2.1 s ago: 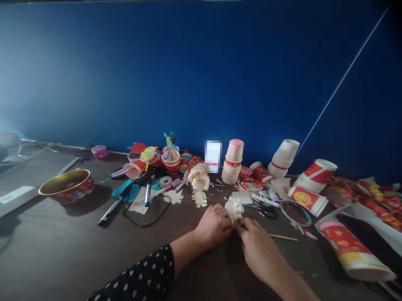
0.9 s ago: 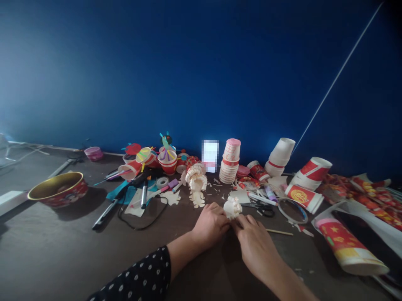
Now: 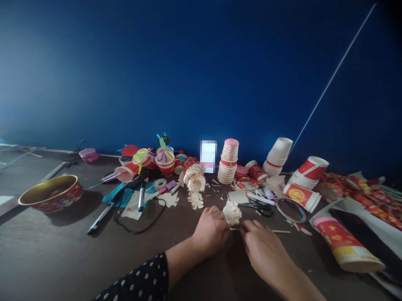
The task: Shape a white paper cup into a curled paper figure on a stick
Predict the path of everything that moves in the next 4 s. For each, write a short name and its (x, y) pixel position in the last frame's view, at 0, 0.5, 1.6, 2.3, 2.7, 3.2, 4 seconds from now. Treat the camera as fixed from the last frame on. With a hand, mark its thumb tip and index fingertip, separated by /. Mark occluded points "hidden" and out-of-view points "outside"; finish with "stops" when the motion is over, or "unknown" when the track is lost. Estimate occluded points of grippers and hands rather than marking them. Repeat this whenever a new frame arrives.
thin wooden stick: (267, 231) (269, 229) (267, 225) (263, 223) (262, 223) (266, 229) (274, 230)
left hand: (228, 228)/(226, 232) (224, 235)/(226, 223) stops
right hand: (249, 234)/(240, 237) (249, 233)/(239, 232) (246, 233)/(235, 223) (243, 220)/(240, 227) (242, 220)/(240, 226) (254, 226)/(252, 230) (235, 220)/(229, 224)

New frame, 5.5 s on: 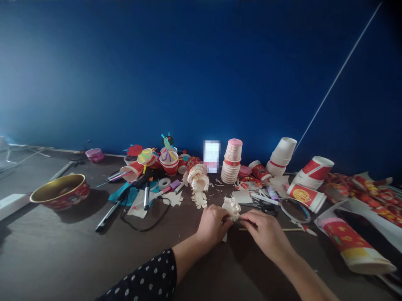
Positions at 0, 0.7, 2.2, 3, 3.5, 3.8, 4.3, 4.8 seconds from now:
thin wooden stick: (281, 230) (273, 230) (275, 237) (275, 232) stops
left hand: (231, 222)/(230, 221) (223, 234)/(227, 236) (228, 231)/(229, 235) (227, 230)/(227, 235) (226, 228)/(228, 236) (224, 233)/(231, 236) (227, 234)/(228, 239) (226, 231)/(228, 234)
right hand: (244, 219)/(237, 219) (253, 229)/(249, 229) (245, 232)/(238, 237) (238, 235)/(236, 242) (239, 236)/(235, 243) (238, 237)/(232, 239) (238, 236)/(231, 239) (237, 231)/(236, 240)

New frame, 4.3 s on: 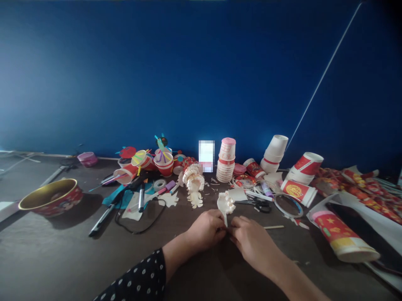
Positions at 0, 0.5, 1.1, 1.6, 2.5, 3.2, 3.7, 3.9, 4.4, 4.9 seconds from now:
right hand: (233, 233)/(227, 236) (233, 229)/(232, 237) (231, 226)/(230, 235) (235, 230)/(231, 238) (231, 224)/(230, 232) (233, 224)/(228, 230) (235, 225)/(227, 228) (233, 227)/(230, 234) stops

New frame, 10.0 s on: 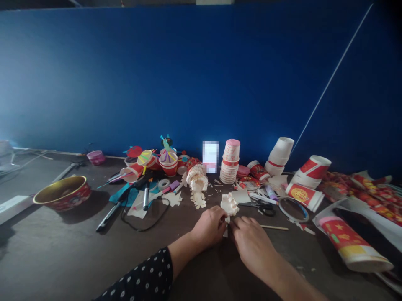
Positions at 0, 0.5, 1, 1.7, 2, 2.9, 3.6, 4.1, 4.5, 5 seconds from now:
right hand: (237, 230)/(231, 232) (237, 230)/(230, 231) (237, 230)/(229, 227) (238, 228)/(228, 226) (239, 227)/(229, 227) (233, 218)/(231, 223) (235, 220)/(231, 224) (235, 219)/(232, 223) (233, 227)/(240, 240) (248, 226)/(240, 230)

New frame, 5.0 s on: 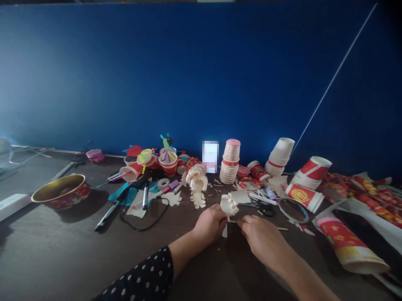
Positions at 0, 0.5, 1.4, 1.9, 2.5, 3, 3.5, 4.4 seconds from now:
thin wooden stick: (264, 226) (264, 225) (264, 226) (264, 224) (266, 223) (267, 221) (263, 219) (262, 217)
left hand: (225, 219)/(225, 227) (225, 219)/(224, 227) (225, 217)/(227, 222) (223, 215)/(224, 218) (224, 217)/(225, 221) stops
right hand: (247, 226)/(239, 230) (250, 228)/(238, 230) (248, 228)/(239, 230) (244, 227)/(238, 230) (242, 225)/(236, 223) (245, 226)/(237, 227) (244, 228)/(234, 221) (244, 228)/(235, 224)

